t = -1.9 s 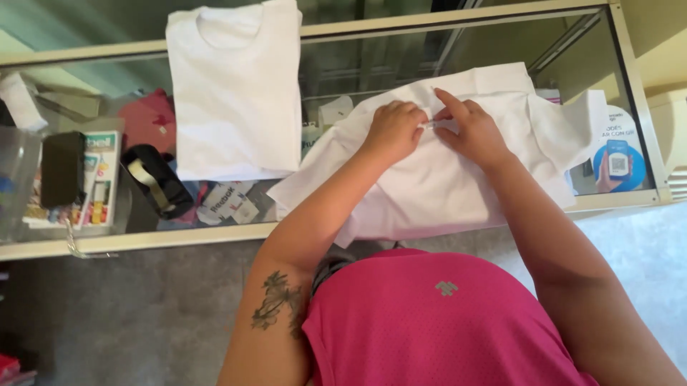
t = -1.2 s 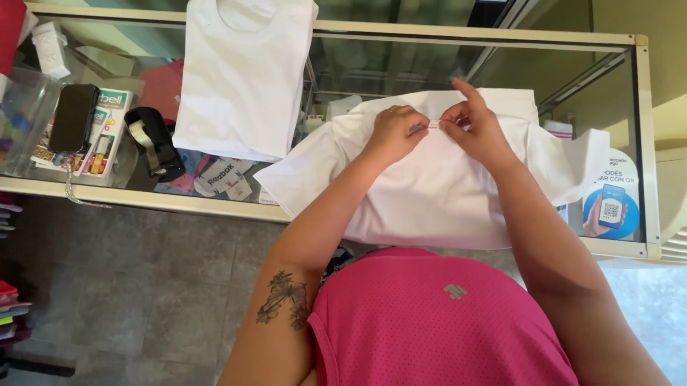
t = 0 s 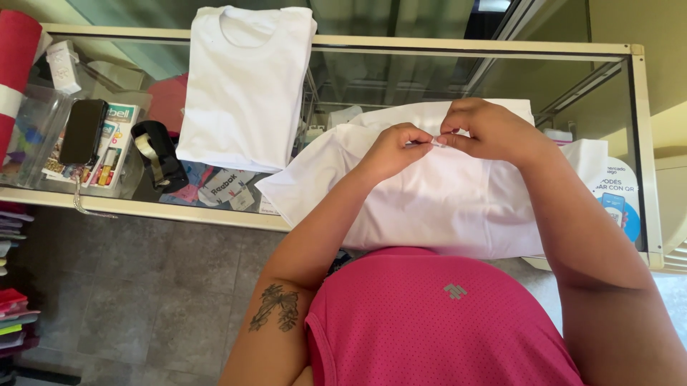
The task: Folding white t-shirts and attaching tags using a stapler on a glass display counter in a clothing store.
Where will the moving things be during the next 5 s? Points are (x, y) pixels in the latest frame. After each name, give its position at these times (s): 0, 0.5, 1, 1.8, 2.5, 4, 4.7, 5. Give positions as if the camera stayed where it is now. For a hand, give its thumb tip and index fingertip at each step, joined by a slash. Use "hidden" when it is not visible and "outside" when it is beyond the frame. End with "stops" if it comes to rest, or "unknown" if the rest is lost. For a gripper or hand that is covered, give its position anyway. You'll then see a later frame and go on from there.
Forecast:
left hand: (429, 149)/(432, 142) (430, 149)/(433, 143) (429, 148)/(434, 141) (430, 142)/(434, 138) (425, 146)/(423, 142) (431, 133)/(430, 136) stops
right hand: (441, 143)/(453, 140) (441, 141)/(451, 138) (441, 139)/(451, 137) (442, 144)/(445, 126) (439, 141)/(443, 139) (440, 146)/(446, 133) (440, 138)/(443, 133) (436, 139)/(440, 135)

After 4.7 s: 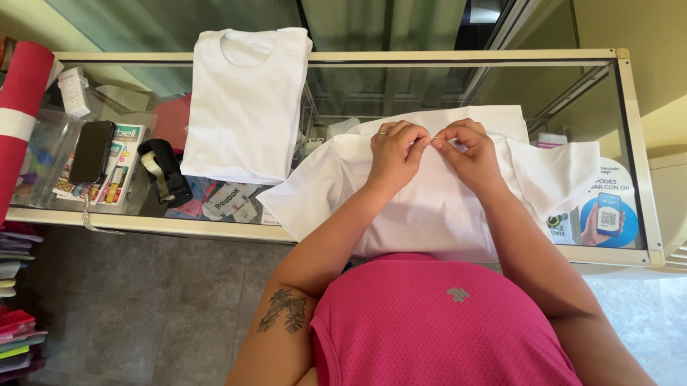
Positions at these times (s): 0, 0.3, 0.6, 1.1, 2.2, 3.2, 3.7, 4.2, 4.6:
white t-shirt: (432, 191) (430, 190) (437, 188) (398, 192) stops
stack of folded white t-shirts: (245, 105) (245, 105) (245, 105) (245, 105) (231, 108) (238, 104) (237, 106) (231, 98) (233, 98)
left hand: (427, 139)/(425, 144) (426, 140)/(424, 144) (422, 144)/(423, 141) (315, 205)/(313, 210) (126, 269)/(131, 279) (120, 274)/(125, 286) (123, 275)/(127, 286) (113, 278)/(123, 286) (120, 274)/(128, 281)
right hand: (435, 145)/(437, 140) (431, 146)/(435, 142) (429, 146)/(434, 143) (336, 155)/(335, 139) (210, 173)/(203, 158) (219, 141)/(219, 127) (222, 181)/(196, 158) (209, 120)/(217, 119) (208, 114)/(217, 110)

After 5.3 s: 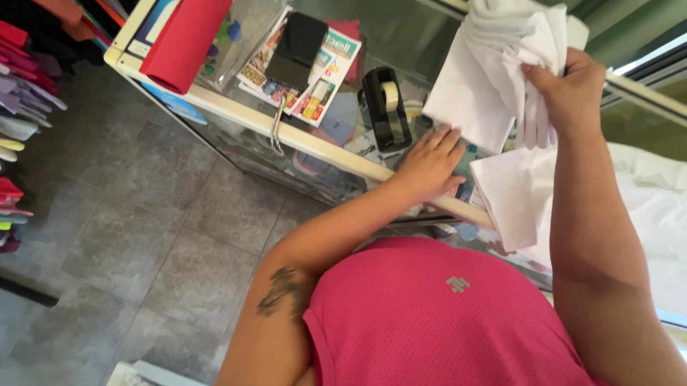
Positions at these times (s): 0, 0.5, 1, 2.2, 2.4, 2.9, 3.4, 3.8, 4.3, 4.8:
stack of folded white t-shirts: (505, 62) (503, 65) (503, 63) (501, 66) (502, 65) (521, 61) (483, 66) stops
left hand: (461, 179)/(461, 145) (476, 162)/(484, 116) (479, 141)/(497, 101) (500, 119)/(500, 84) (480, 116)/(463, 120) (474, 93)/(481, 97) (485, 185)/(463, 182) (499, 264)/(478, 257) (523, 355)/(519, 349) outside
right hand: (526, 68)/(535, 63) (532, 64)/(540, 57) (531, 61)/(536, 61) (534, 64)/(532, 68) (545, 58)/(539, 73) (589, 50)/(578, 62) (519, 144)/(517, 135) (596, 265)/(586, 258) outside outside

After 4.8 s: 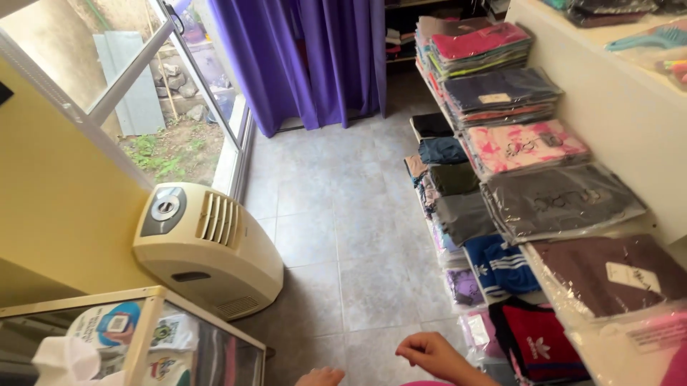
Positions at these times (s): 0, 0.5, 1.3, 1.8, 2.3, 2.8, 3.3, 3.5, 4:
left hand: outside (368, 370)/(353, 357) (367, 376)/(357, 354) outside outside unknown
right hand: (398, 351)/(399, 360) (443, 356)/(440, 361) (442, 347)/(438, 351) (375, 371)/(369, 369) outside outside outside outside outside

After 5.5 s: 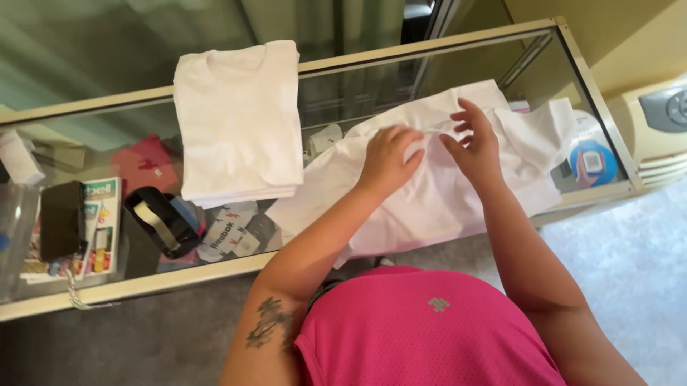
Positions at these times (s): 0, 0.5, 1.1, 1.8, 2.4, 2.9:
left hand: (421, 154)/(420, 140) (429, 126)/(430, 125) (427, 127)/(430, 125) (432, 127)/(434, 124) stops
right hand: (444, 136)/(461, 105) (442, 124)/(443, 122) (440, 124)/(443, 122) (437, 126)/(443, 116) stops

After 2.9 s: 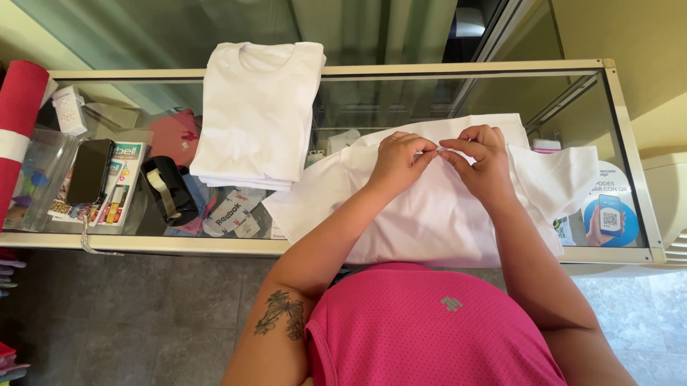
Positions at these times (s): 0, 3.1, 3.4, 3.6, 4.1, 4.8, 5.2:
white t-shirt: (432, 198) (487, 181) (494, 144) (465, 141) (464, 150) (453, 174) (463, 157)
left hand: (433, 154)/(434, 153) outside outside (312, 19)/(312, 13) (321, 206)/(322, 200) (302, 244)/(305, 235) (304, 181)/(306, 185)

